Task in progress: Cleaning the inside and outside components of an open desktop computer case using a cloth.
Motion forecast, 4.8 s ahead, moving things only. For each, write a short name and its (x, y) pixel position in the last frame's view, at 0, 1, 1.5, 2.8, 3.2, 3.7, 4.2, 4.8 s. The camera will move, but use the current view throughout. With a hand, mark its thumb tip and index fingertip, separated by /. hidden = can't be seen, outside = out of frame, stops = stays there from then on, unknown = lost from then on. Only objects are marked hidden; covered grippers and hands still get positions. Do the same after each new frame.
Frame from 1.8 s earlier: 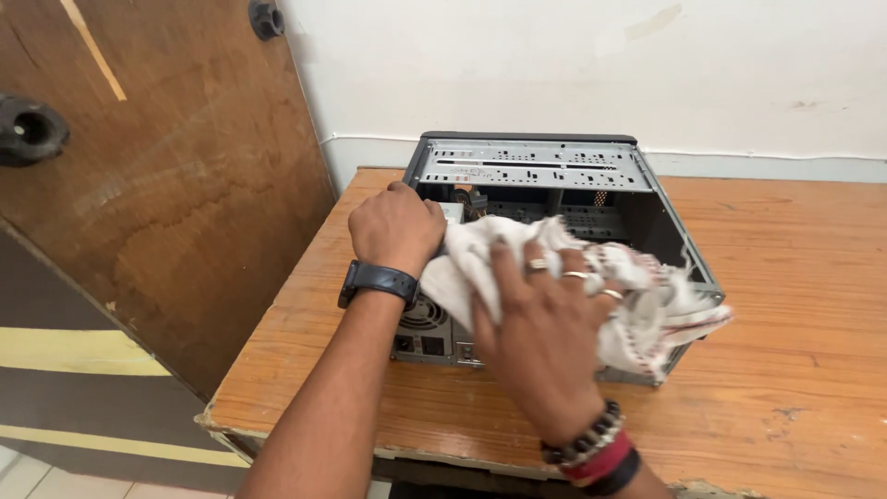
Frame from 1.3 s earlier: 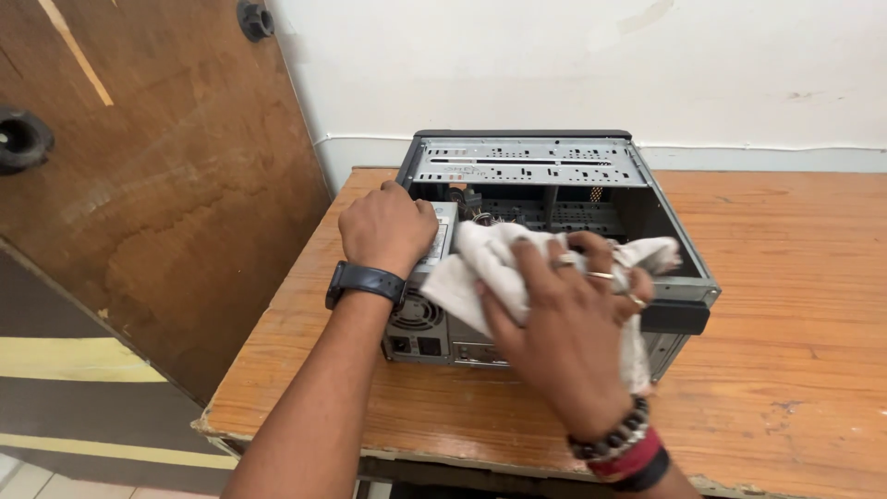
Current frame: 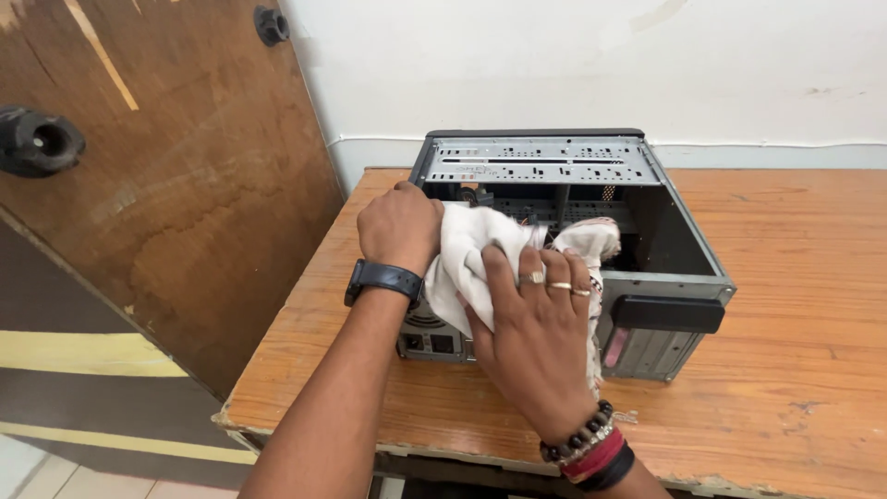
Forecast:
white cloth with red patterned border: (506, 263) (537, 342) (537, 338) (619, 363) (650, 367) (624, 369) (679, 353) (583, 358)
right hand: (469, 294)/(496, 248) (514, 392)/(510, 344) (509, 397)/(517, 338) (614, 405)/(610, 352) (642, 394)/(674, 346) (617, 406)/(638, 348) (653, 405)/(676, 351) (579, 411)/(546, 354)

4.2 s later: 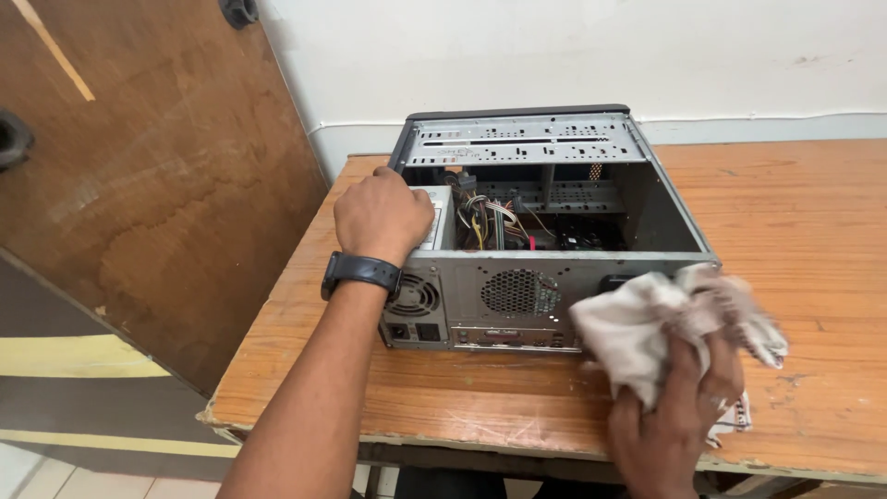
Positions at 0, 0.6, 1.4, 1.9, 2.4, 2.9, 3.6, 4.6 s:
white cloth with red patterned border: (665, 330) (569, 340) (490, 305) (556, 280) (647, 241) (650, 263) (667, 252) (804, 350)
right hand: (640, 383)/(662, 328) (566, 392)/(532, 337) (450, 345)/(412, 289) (568, 337)/(544, 264) (669, 279)/(663, 209) (575, 268)/(592, 220) (679, 226)/(680, 187) (723, 304)/(745, 275)

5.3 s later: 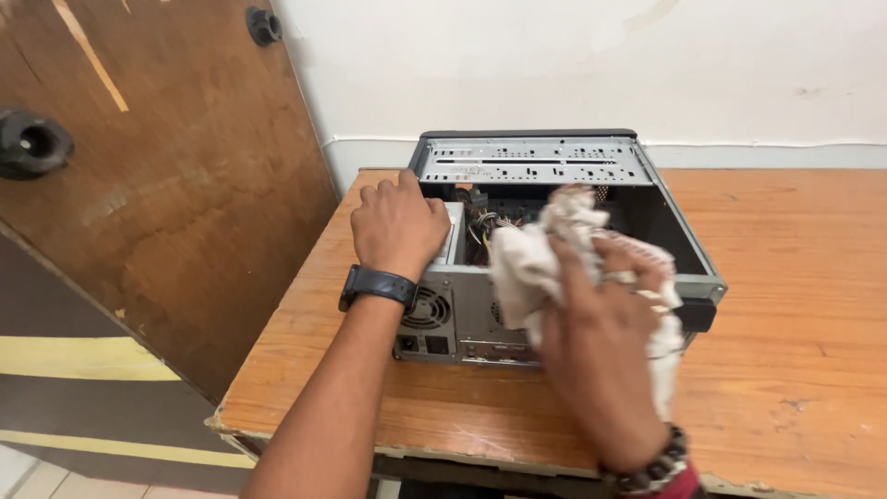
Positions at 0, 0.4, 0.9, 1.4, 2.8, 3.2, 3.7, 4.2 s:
white cloth with red patterned border: (575, 277) (483, 280) (495, 289) (482, 304) (475, 178) (527, 177) (544, 173) (541, 173)
left hand: (430, 201)/(406, 193) (403, 160)/(405, 163) (565, 330)/(528, 263) (497, 272)/(474, 241) (512, 169)/(469, 136) (563, 174)/(545, 149) (568, 182)/(572, 140) (563, 199)/(568, 149)
right hand: (547, 300)/(554, 245) (479, 303)/(480, 245) (604, 265)/(545, 238) (669, 298)/(687, 262) (665, 321)/(706, 266) (671, 323)/(711, 266) (676, 323)/(711, 266) (683, 326)/(714, 267)

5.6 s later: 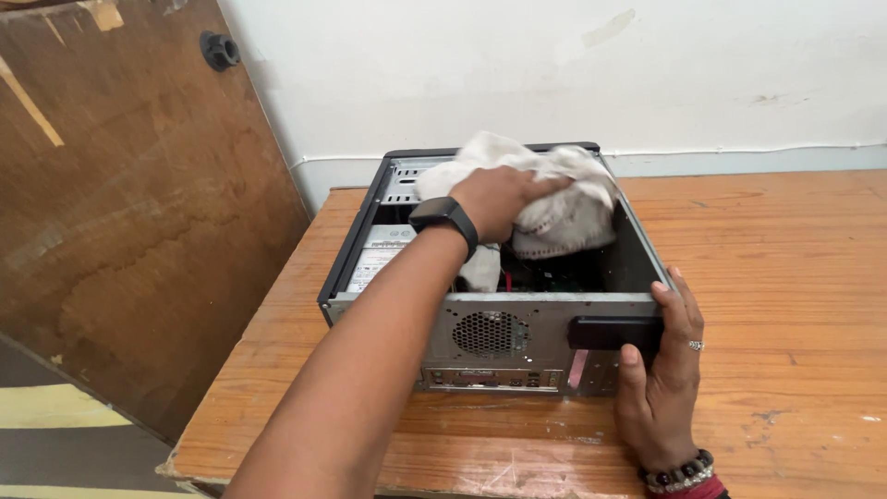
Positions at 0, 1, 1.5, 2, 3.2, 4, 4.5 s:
white cloth with red patterned border: (527, 201) (458, 191) (474, 197) (448, 187) (410, 331) (552, 311) (589, 306)
left hand: (519, 210)/(586, 186) (461, 188)/(455, 166) (485, 187)/(484, 166) (421, 180)/(416, 170) (386, 308)/(361, 297) (632, 356)/(564, 282) (613, 368)/(620, 291)
right hand: (629, 338)/(660, 283) (635, 340)/(661, 280) (641, 342)/(667, 281) (645, 342)/(665, 284) (644, 340)/(664, 286) (637, 334)/(663, 278) (636, 333)/(688, 281)

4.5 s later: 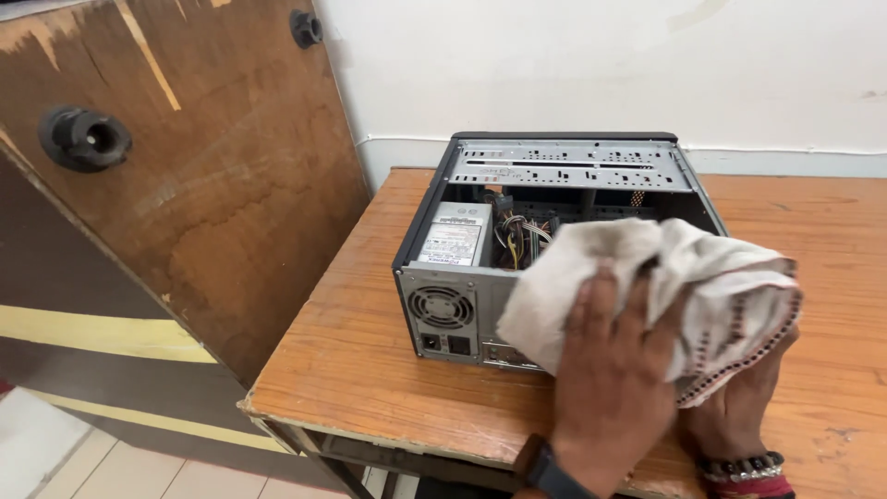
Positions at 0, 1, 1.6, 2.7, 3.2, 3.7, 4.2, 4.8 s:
white cloth with red patterned border: (651, 298) (490, 334) (580, 344) (455, 285) (462, 247) (466, 237) (469, 243) (475, 272)
left hand: (672, 362)/(687, 285) (543, 351)/(485, 315) (598, 384)/(600, 368) (458, 303)/(443, 257) (459, 221)/(449, 226) (474, 226)/(460, 221) (483, 240)/(458, 235) (531, 284)/(514, 258)
right hand: (697, 330)/(761, 281) (707, 334)/(761, 284) (716, 338)/(760, 281) stops

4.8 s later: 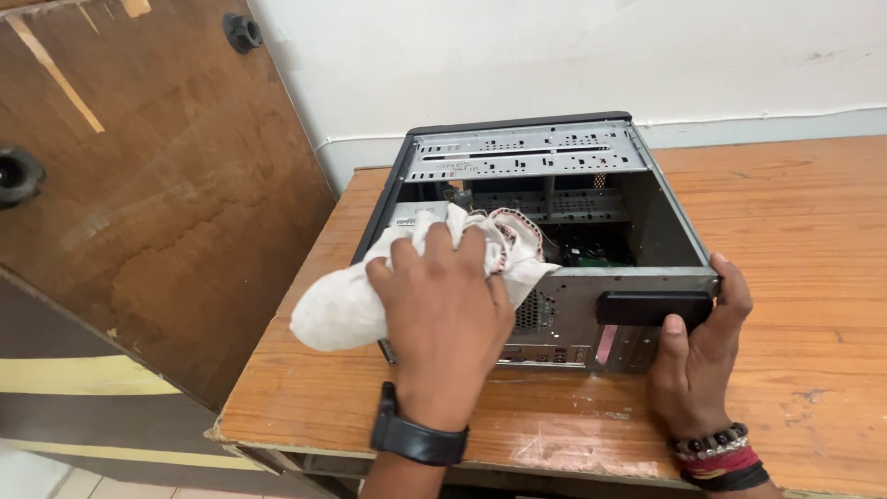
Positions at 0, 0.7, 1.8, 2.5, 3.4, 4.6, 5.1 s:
white cloth with red patterned border: (430, 270) (587, 276) (486, 266) (621, 303) (656, 227) (558, 165) (458, 171)
left hand: (487, 277)/(468, 252) (699, 264)/(651, 267) (518, 258)/(481, 257) (582, 380)/(536, 239) (400, 193)/(370, 195) (398, 198)/(373, 209) (395, 197)/(373, 210)
right hand: (675, 310)/(723, 256) (670, 308)/(730, 257) (651, 313)/(719, 260) outside/(637, 432) (653, 235)/(653, 180) (509, 153)/(520, 132) (460, 172)/(416, 145)

